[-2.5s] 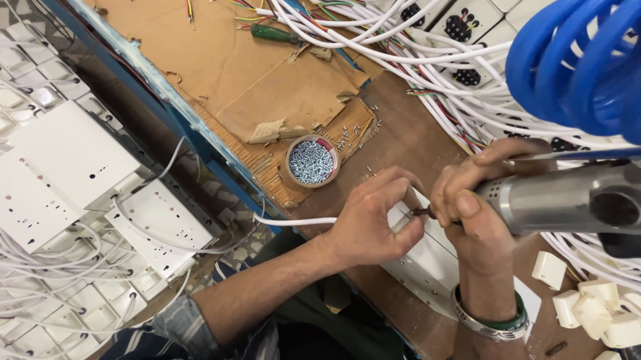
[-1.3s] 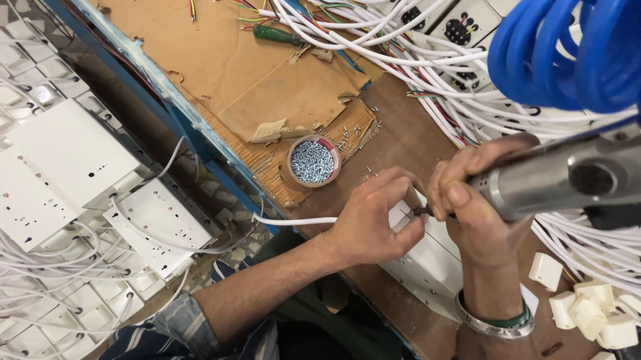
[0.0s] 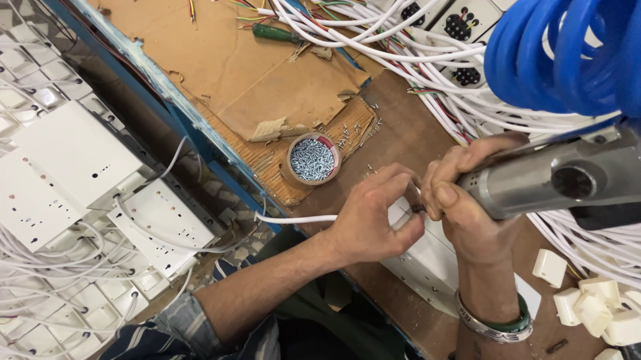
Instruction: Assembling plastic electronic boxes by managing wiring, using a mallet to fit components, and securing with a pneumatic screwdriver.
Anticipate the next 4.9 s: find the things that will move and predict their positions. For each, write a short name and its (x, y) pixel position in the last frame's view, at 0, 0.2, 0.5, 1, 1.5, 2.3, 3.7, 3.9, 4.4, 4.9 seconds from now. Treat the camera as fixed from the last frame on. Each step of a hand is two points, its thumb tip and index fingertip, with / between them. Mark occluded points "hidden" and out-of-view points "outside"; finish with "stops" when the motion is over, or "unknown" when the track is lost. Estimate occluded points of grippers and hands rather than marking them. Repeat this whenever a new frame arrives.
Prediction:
silver pneumatic screwdriver with blue coiled hose: (531, 181) (538, 181) (544, 184) (603, 190) outside outside outside outside outside outside
small silver screw: hidden hidden hidden hidden hidden outside (574, 326) hidden hidden hidden
left hand: (419, 218)/(415, 202) (419, 219)/(415, 203) (420, 219)/(417, 205) (438, 230)/(429, 199) (330, 176)/(330, 172) outside (545, 324)/(603, 291) outside/(597, 304) (558, 341)/(555, 324) (549, 358)/(556, 320)
right hand: (438, 189)/(465, 158) (443, 187)/(471, 152) (447, 189)/(474, 156) (517, 181)/(557, 144) outside outside outside outside outside outside

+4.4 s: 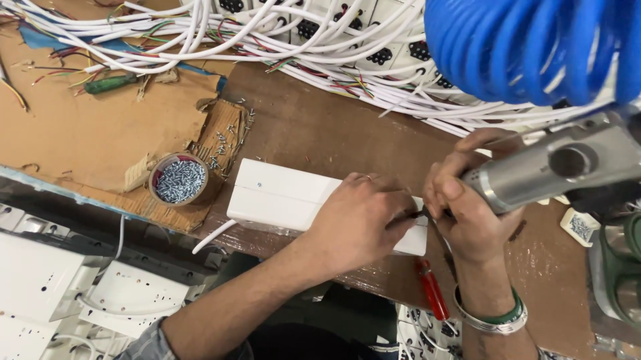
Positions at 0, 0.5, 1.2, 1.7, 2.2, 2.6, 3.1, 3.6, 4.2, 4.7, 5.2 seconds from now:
silver pneumatic screwdriver with blue coiled hose: (526, 175) (529, 186) (523, 188) (515, 185) (521, 180) (519, 188) (602, 226) (636, 281) (508, 262) (491, 247) (598, 180)
left hand: (411, 229)/(407, 215) (409, 248)/(405, 211) (407, 257)/(402, 211) (407, 259)/(399, 209) (407, 258)/(402, 210) (408, 259)/(400, 209) (410, 227)/(413, 219) (417, 222)/(405, 212) (505, 287)/(575, 273) (505, 289)/(516, 249) (407, 232)/(414, 212)
right hand: (447, 182)/(467, 149) (444, 186)/(469, 153) (436, 184)/(469, 155) (433, 183)/(462, 153) (440, 182)/(472, 151) (434, 184)/(469, 149) (535, 202)/(558, 187) (579, 256)/(599, 240) (450, 259)/(461, 239) (440, 258)/(448, 241) (514, 167)/(538, 144)

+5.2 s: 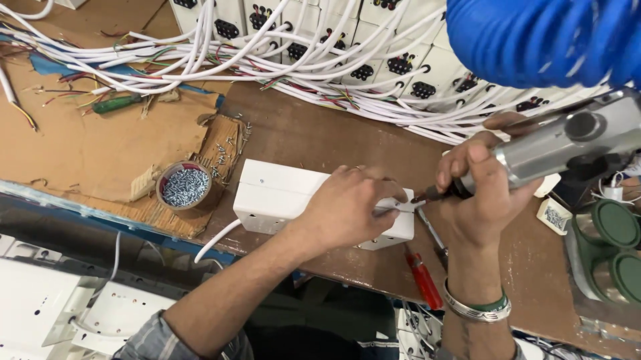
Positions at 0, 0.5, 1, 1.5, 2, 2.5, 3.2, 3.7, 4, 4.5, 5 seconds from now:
silver pneumatic screwdriver with blue coiled hose: (541, 152) (502, 147) (485, 141) (513, 233) (519, 255) (408, 205) (378, 215) (464, 232) (463, 263) (523, 238) (511, 249)
left hand: (394, 218)/(399, 201) (394, 216)/(394, 200) (394, 211)/(393, 200) (307, 152)/(308, 139) (197, 168)/(198, 162) (371, 218)/(347, 138) (395, 209)/(375, 153) (228, 167)/(229, 150) (197, 195)/(195, 184) (196, 183)/(199, 174) (365, 264)/(367, 258)
right hand: (476, 148)/(493, 128) (444, 152)/(459, 126) (427, 159)/(436, 129) (517, 211)/(502, 214) (523, 236)/(509, 242) (374, 237)/(373, 223) (349, 253)/(354, 248) (418, 245)/(420, 237) (475, 224)/(467, 244) (485, 230)/(493, 208) (521, 239)/(517, 215)

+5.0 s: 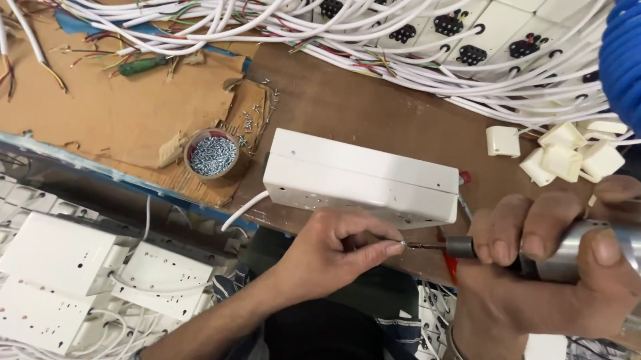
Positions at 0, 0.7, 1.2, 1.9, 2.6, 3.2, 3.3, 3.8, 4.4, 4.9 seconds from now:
silver pneumatic screwdriver with blue coiled hose: (581, 252) (585, 249) (640, 173) (578, 115) (565, 122) (559, 116) (558, 115) (547, 123) (555, 122) (560, 128)
small silver screw: (404, 245) (418, 243) (451, 203) (439, 184) hidden hidden hidden hidden hidden hidden
left hand: (394, 252)/(396, 246) (410, 253)/(417, 242) (446, 210)/(469, 163) (424, 186)/(445, 137) (438, 196)/(444, 140) (438, 192)/(437, 127) (436, 192)/(438, 127) (441, 222)/(444, 148) (438, 230)/(436, 180) (440, 229)/(436, 176)
right hand: (598, 242)/(593, 212) (573, 244)/(586, 197) (586, 152)/(608, 124) (500, 123)/(519, 94) (479, 136)/(511, 93) (475, 133)/(508, 92) (473, 132)/(502, 94) (471, 136)/(503, 91) (470, 140)/(498, 110) (474, 142)/(505, 113)

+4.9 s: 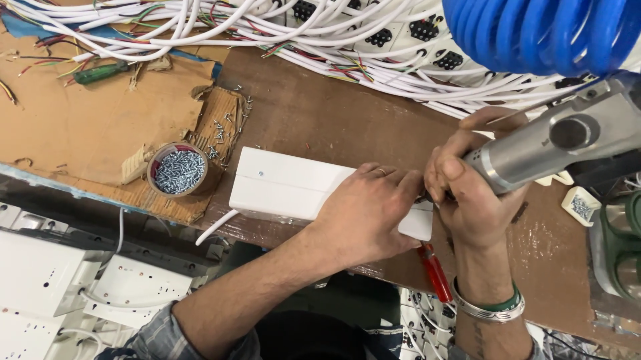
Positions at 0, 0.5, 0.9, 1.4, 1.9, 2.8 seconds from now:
silver pneumatic screwdriver with blue coiled hose: (526, 153) (532, 158) (509, 157) outside (562, 273) (547, 277)
white electronic box with cable: (325, 193) (325, 193) (325, 193) (348, 207) (340, 216) (331, 270)
left hand: (414, 244)/(410, 191) (415, 242)/(406, 187) (410, 243)/(404, 183) (320, 234)/(313, 165) (290, 235)/(285, 168) (251, 287)/(241, 238)
right hand: (445, 161)/(475, 131) (447, 164)/(477, 130) (444, 159)/(466, 133) (615, 237)/(628, 223) (535, 271)/(575, 271) (414, 276)/(387, 277)

